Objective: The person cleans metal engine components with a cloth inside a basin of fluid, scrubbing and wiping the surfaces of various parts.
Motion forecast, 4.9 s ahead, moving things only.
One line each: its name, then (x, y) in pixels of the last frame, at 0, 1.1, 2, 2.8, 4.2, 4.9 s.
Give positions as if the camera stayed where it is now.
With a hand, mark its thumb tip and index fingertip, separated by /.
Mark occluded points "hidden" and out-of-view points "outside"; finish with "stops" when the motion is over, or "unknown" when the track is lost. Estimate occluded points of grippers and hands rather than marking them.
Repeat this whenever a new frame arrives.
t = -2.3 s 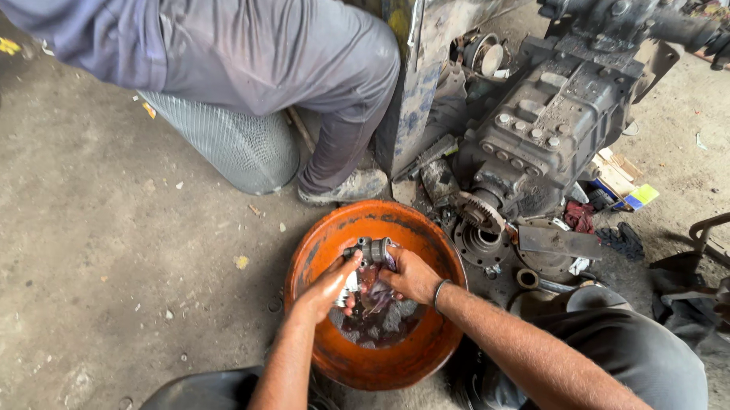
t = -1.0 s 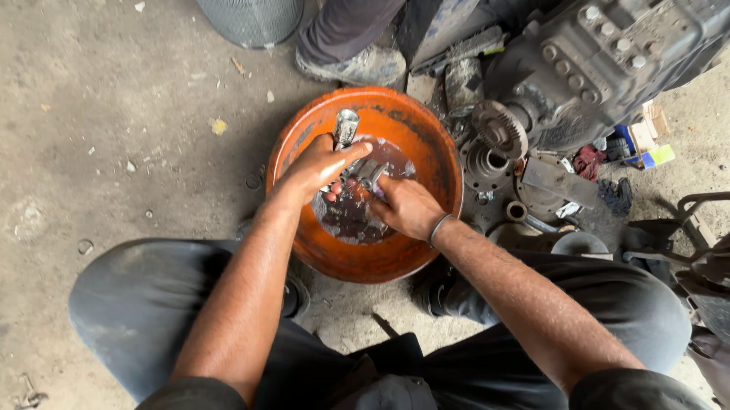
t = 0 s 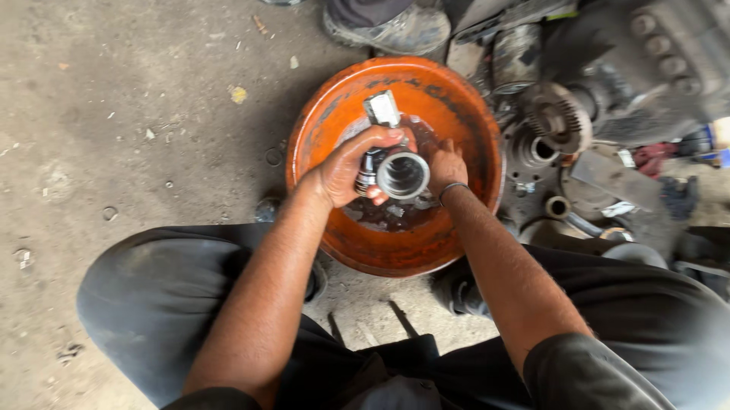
metal valve housing: (391, 159) (384, 145) (375, 149) (376, 157) (397, 134) (396, 171)
white and purple cloth: hidden hidden (397, 144) (393, 176) (445, 170) (451, 172)
left hand: (393, 129)/(408, 151) (366, 112)/(393, 139) (364, 130)/(393, 145) (375, 131)/(396, 148) (385, 126)/(383, 122) (397, 158)/(396, 154)
right hand: (422, 174)/(423, 149) (405, 162)/(414, 157) (374, 136)/(372, 123) (396, 182)/(372, 162) (440, 144)/(433, 136) (448, 163)/(435, 142)

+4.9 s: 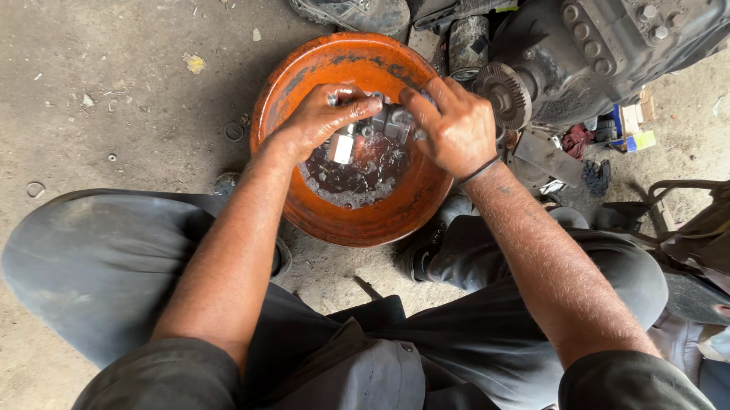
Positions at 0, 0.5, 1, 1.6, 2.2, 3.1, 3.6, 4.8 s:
metal valve housing: (374, 123) (380, 113) (372, 102) (367, 114) (363, 87) (370, 93) (373, 94) (359, 86)
white and purple cloth: (424, 128) (428, 130) (421, 134) (383, 124) (403, 146) (407, 128) (396, 166) (406, 98)
left hand: (378, 106)/(373, 108) (387, 98)/(375, 98) (368, 93)/(359, 80) (377, 87)/(380, 105) (374, 72)/(369, 62) (382, 79)/(366, 77) (391, 75)/(372, 65) (370, 62)/(353, 67)
right hand: (422, 118)/(412, 94) (407, 114)/(400, 99) (405, 109)/(399, 106) (397, 128)/(398, 100) (394, 112)/(389, 106) (396, 111)/(400, 95) (382, 112)/(365, 130) (402, 97)/(402, 73)

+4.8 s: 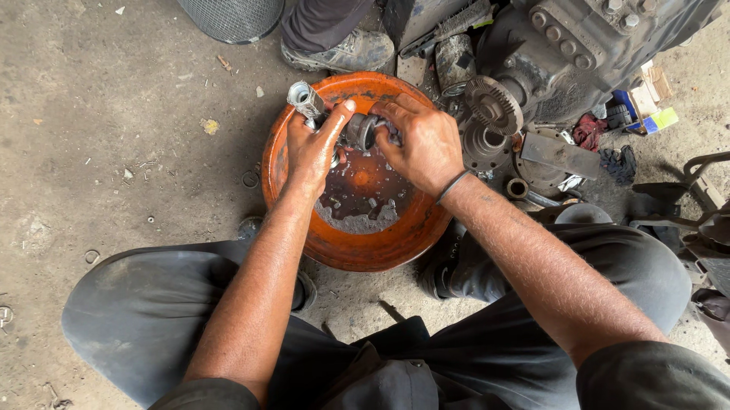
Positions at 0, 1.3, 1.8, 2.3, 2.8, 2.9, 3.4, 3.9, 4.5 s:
metal valve housing: (342, 128) (320, 120) (318, 109) (335, 133) (339, 138) (342, 136) (336, 144) (346, 147) (364, 122)
white and purple cloth: (386, 131) (396, 134) (392, 117) (383, 138) (389, 131) (388, 129) (364, 141) (377, 145) (410, 133)
left hand: (347, 106)/(335, 112) (290, 82)/(328, 96) (294, 67)/(331, 87) (316, 98)/(335, 113) (322, 102)/(345, 118) (325, 102)/(343, 118) (335, 113)/(347, 131) (349, 117)/(357, 135) (356, 127)/(353, 129)
right hand: (382, 131)/(378, 109) (390, 106)/(390, 102) (403, 85)/(393, 88) (387, 106)/(381, 105) (385, 122)/(387, 99) (387, 120)/(386, 98) (365, 161)/(350, 127) (379, 155)/(377, 129) (408, 128)/(399, 106)

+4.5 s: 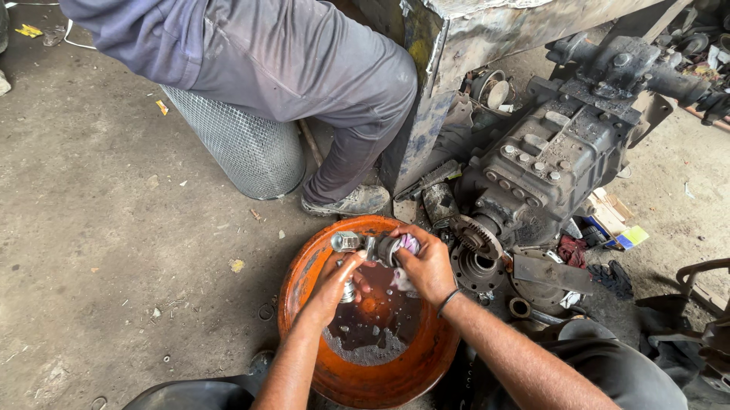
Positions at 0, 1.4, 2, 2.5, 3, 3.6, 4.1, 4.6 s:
metal valve housing: (367, 252) (368, 255) (364, 262) (362, 260) (366, 253) (369, 260) (391, 281) (379, 270)
white and purple cloth: (405, 257) (403, 280) (395, 260) (391, 272) (405, 284) (406, 234) (408, 235) (400, 235)
left hand: (361, 256)/(359, 258) (362, 259)/(360, 250) (344, 238)/(369, 264) (361, 252)/(367, 257) (370, 258)/(370, 238) (377, 267)/(372, 256) (400, 281)/(395, 272) (379, 264)/(379, 259)
right hand: (403, 254)/(393, 238) (390, 259)/(386, 244) (394, 259)/(385, 242) (392, 272)/(386, 253) (386, 266)/(382, 258) (398, 224)/(402, 211) (398, 222)/(401, 223) (406, 215)/(396, 212)

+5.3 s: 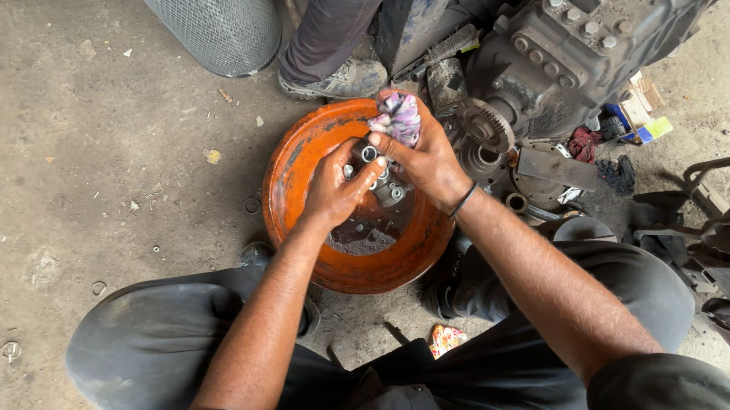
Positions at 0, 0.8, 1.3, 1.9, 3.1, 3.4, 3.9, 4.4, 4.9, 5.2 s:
metal valve housing: (379, 173) (380, 167) (379, 162) (373, 162) (373, 158) (373, 164) (380, 168) (359, 164) (362, 164) (365, 174)
white and purple cloth: (397, 118) (412, 116) (420, 111) (426, 114) (427, 111) (399, 111) (434, 107) (449, 91) (440, 94) (397, 129)
left hand: (382, 163)/(378, 157) (387, 166)/(380, 158) (386, 164)/(381, 154) (361, 145)/(380, 157) (356, 141)/(378, 156) (355, 140)/(372, 160) (363, 150)/(394, 161) (342, 146)/(378, 150) (360, 158)/(372, 144) (355, 156)/(365, 160)
right hand: (384, 127)/(387, 101) (405, 107)/(399, 102) (409, 103)/(401, 105) (435, 86)/(407, 96) (417, 99)/(404, 109) (388, 125)/(396, 92) (424, 102)/(418, 98) (441, 76)/(439, 76) (426, 86)/(423, 76) (396, 145)/(380, 106)

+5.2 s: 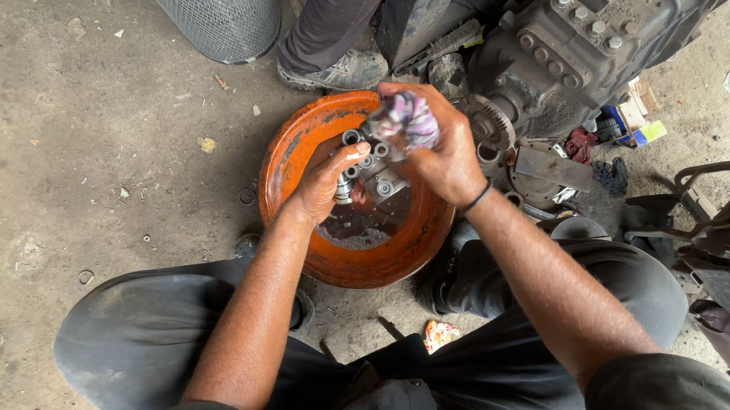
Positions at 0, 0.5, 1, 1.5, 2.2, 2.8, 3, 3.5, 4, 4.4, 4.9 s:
metal valve housing: (370, 166) (358, 166) (368, 163) (368, 166) (361, 154) (363, 153) (353, 145) (376, 155) (373, 158) (376, 157) (370, 157)
white and purple cloth: (405, 121) (407, 117) (410, 112) (406, 117) (402, 112) (454, 93) (443, 94) (431, 99) (432, 98) (420, 100) (429, 94)
left hand: (360, 147)/(370, 152) (336, 122)/(375, 145) (348, 130)/(374, 151) (350, 129)/(373, 151) (340, 120)/(382, 144) (345, 124)/(396, 142) (332, 119)/(385, 134) (354, 133)/(399, 153) (355, 131)/(395, 152) (356, 131)/(392, 155) (351, 131)/(399, 150)
right hand: (403, 137)/(389, 96) (383, 135)/(386, 95) (397, 115)/(400, 107) (402, 122)/(398, 85) (401, 126)/(389, 88) (446, 83)/(438, 89) (432, 83)/(427, 78) (415, 104)/(413, 85) (416, 110)/(413, 83) (404, 107)/(406, 87) (422, 106)/(421, 80)

